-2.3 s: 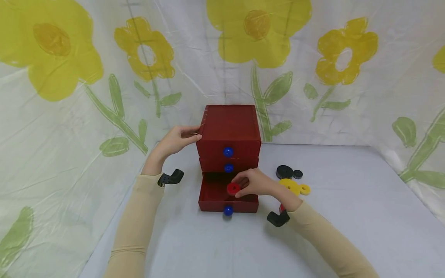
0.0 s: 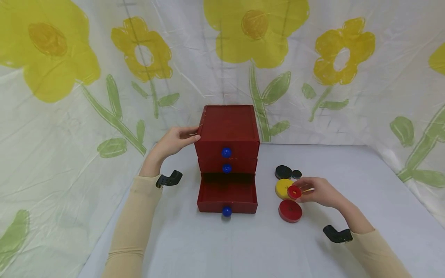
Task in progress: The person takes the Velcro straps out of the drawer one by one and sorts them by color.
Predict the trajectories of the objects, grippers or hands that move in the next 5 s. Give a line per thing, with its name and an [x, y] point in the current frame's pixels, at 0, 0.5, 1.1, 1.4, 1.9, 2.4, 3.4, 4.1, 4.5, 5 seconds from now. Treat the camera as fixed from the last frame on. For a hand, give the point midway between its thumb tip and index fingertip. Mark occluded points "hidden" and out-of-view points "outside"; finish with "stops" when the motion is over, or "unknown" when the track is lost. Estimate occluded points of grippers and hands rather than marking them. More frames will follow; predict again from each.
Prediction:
small red Velcro roll: [294, 192] [306, 201] [309, 210] stops
right hand: [292, 193] [303, 203] [306, 212] [306, 214] [306, 212] [298, 200] [253, 209] [234, 214] [228, 217] [225, 214]

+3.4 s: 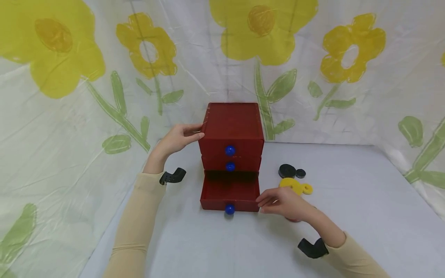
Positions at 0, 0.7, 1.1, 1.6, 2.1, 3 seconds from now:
red drawer with blue knob: [230, 195] [230, 195] [230, 195] [229, 192] [230, 184] hidden
right hand: [256, 208] [237, 212] [231, 215] [228, 212] [228, 201] unknown

